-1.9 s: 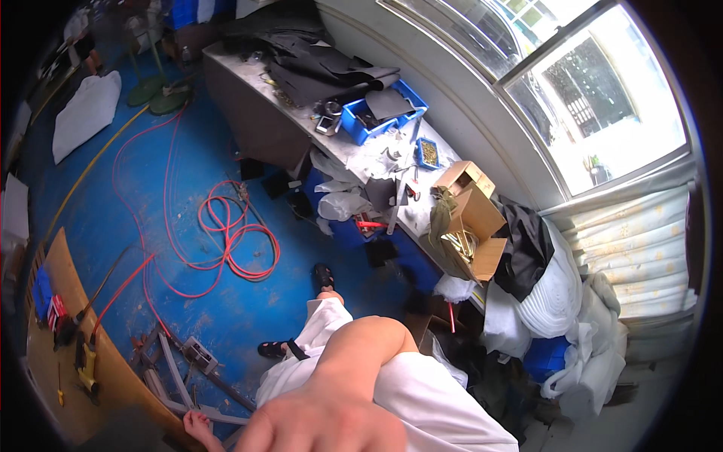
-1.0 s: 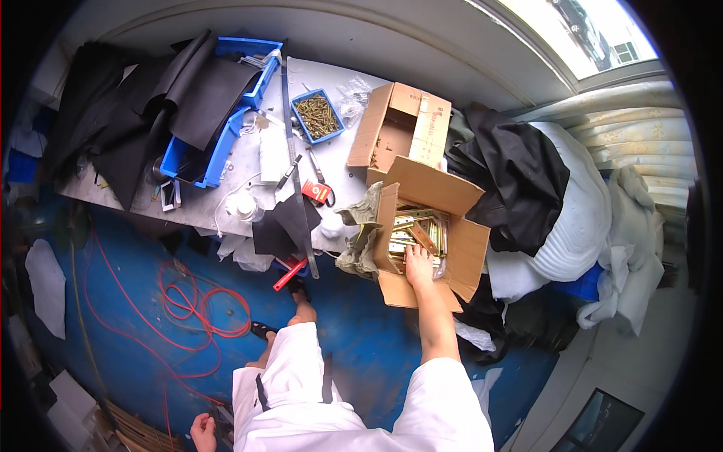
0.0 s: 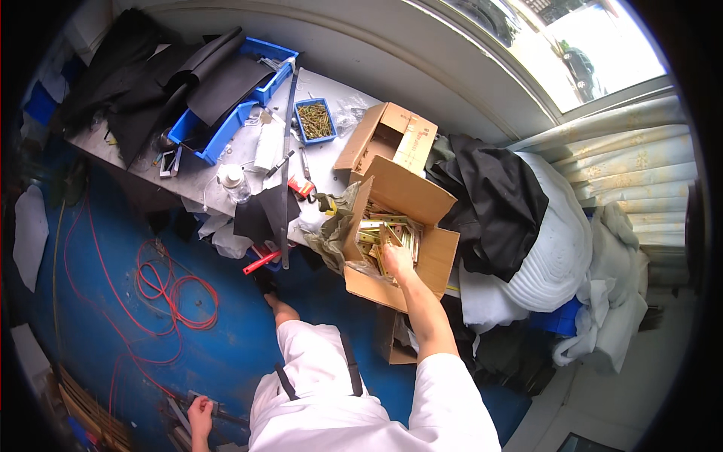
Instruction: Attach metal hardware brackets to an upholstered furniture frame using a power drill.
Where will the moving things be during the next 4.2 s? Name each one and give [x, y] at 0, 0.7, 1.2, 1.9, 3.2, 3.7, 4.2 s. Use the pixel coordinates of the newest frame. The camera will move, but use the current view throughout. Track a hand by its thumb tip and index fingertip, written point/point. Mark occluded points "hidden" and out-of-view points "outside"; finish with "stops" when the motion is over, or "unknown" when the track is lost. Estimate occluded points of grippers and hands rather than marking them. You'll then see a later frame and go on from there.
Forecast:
brass metal bracket: hidden hidden hidden [392, 243] [341, 376] [364, 330] [399, 262]
brass metal bracket: hidden hidden hidden hidden hidden [405, 250] [422, 260]
left hand: [211, 404]/[208, 399] [292, 404]/[283, 400] [332, 419]/[323, 418] [354, 356]/[341, 349] [355, 369]/[342, 362] [352, 314]/[361, 310] [380, 238]/[401, 243]
right hand: [385, 253]/[390, 250] [374, 245]/[375, 238] [353, 262]/[350, 257] [385, 246]/[383, 241] [386, 280]/[383, 278] [416, 264]/[402, 254] [432, 279]/[429, 263]

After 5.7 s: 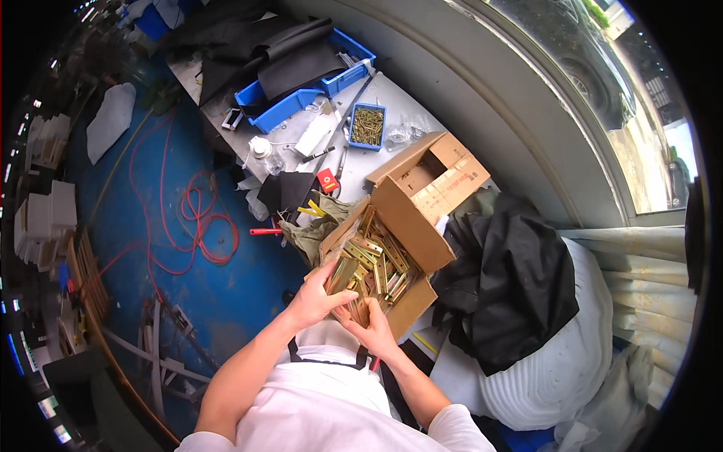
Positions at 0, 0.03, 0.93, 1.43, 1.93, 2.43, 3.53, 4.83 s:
brass metal bracket: [341, 275] [340, 274] [366, 260] [327, 276] [206, 335] [155, 395] [109, 363] hidden
brass metal bracket: [358, 307] [357, 306] [388, 268] [417, 249] [230, 330] [143, 386] [120, 446] [120, 446]
left hand: [353, 289]/[351, 263] [351, 289]/[349, 262] [350, 279]/[357, 264] [318, 266]/[336, 274] [212, 331]/[211, 324] [152, 394]/[154, 388] [108, 363]/[110, 362] [73, 321]/[78, 322]
right hand: [347, 322]/[358, 302] [348, 323]/[355, 303] [385, 274]/[382, 248] [413, 255]/[417, 235] [242, 324]/[239, 320] [145, 355]/[148, 358] [83, 307]/[86, 307] [77, 282]/[79, 282]

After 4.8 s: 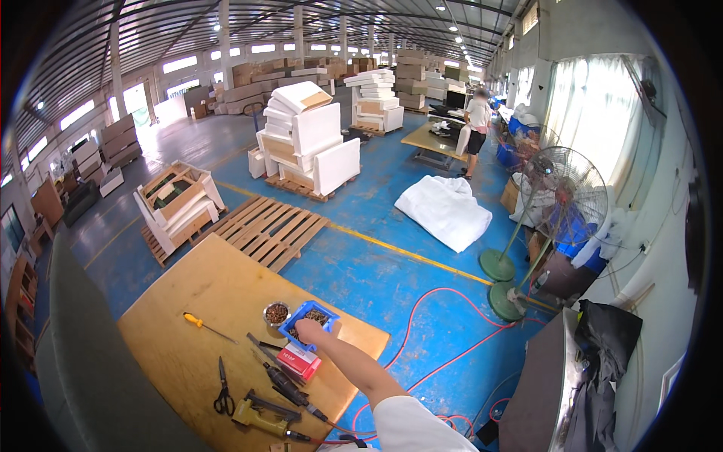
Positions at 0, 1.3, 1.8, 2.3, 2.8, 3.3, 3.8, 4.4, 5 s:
small metal screw: hidden hidden [274, 437] outside outside outside outside hidden hidden
left hand: outside [286, 451]/[286, 447] outside outside outside outside outside outside outside
right hand: [300, 335]/[300, 334] [306, 315]/[304, 319] [275, 436]/[276, 439] outside outside outside outside outside outside

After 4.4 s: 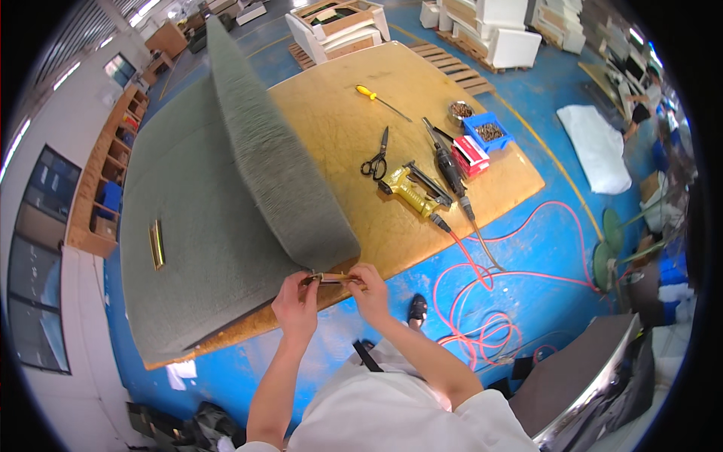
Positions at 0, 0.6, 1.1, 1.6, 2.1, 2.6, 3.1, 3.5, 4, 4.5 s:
brass metal bracket: [329, 278] [321, 263] [320, 260] [322, 262] [316, 260] [314, 265] [327, 252] stops
black power drill: [450, 169] [450, 169] [450, 169] [450, 169] [450, 169] [445, 179] [391, 326] [373, 320] [374, 318] [372, 312]
left hand: [315, 283]/[307, 277] [317, 261]/[311, 257] [318, 255]/[273, 247] [324, 253]/[277, 246] [315, 256]/[269, 250] [319, 259]/[275, 252] [323, 250]/[278, 235] stops
right hand: [346, 282]/[350, 274] [333, 266]/[339, 260] [337, 264]/[347, 262] [336, 263]/[346, 262] [408, 219]/[411, 216] [445, 192]/[448, 183] [390, 337]/[385, 320] [366, 337]/[376, 305] [373, 328]/[374, 300] [366, 325]/[373, 296]

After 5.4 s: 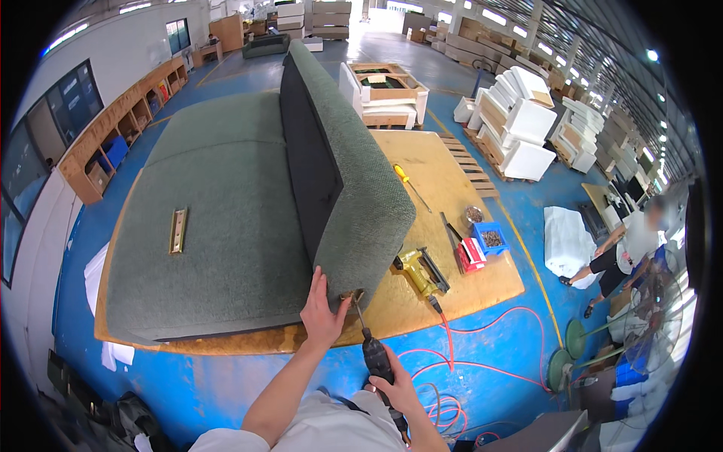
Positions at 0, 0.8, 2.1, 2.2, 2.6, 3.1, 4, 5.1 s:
brass metal bracket: [179, 231] [179, 231] [179, 231] [179, 231] [165, 226] hidden hidden [390, 383]
black power drill: [377, 362] [370, 365] [434, 275] [441, 261] [427, 233] [449, 257] stops
left hand: [348, 298]/[322, 276] [349, 300]/[328, 277] [314, 316]/[297, 283] [297, 308]/[295, 285] [174, 241]/[163, 225] [240, 340]/[249, 316] [320, 342]/[329, 322] [378, 384]/[384, 382]
right hand: [370, 380]/[383, 349] [374, 377]/[377, 351] [435, 282]/[444, 272] [441, 272]/[450, 261] [434, 256]/[436, 250] [478, 248]/[475, 248] [480, 232]/[478, 231] [401, 412]/[402, 408]

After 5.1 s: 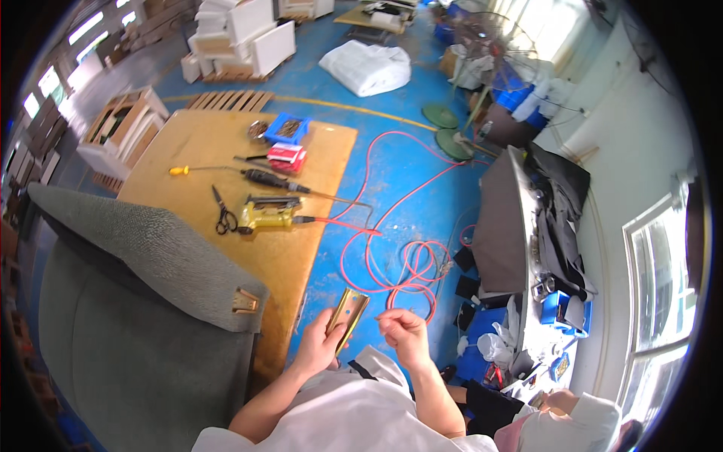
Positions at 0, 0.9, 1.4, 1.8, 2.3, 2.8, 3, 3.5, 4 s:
brass metal bracket: [346, 320] outside outside outside outside outside outside outside outside
small metal screw: [378, 319] [359, 422] outside outside hidden hidden hidden hidden hidden
left hand: [343, 326]/[344, 318] [290, 443]/[295, 428] outside outside outside outside outside outside outside
right hand: [384, 320]/[380, 317] [363, 418]/[359, 418] outside outside outside outside outside outside outside

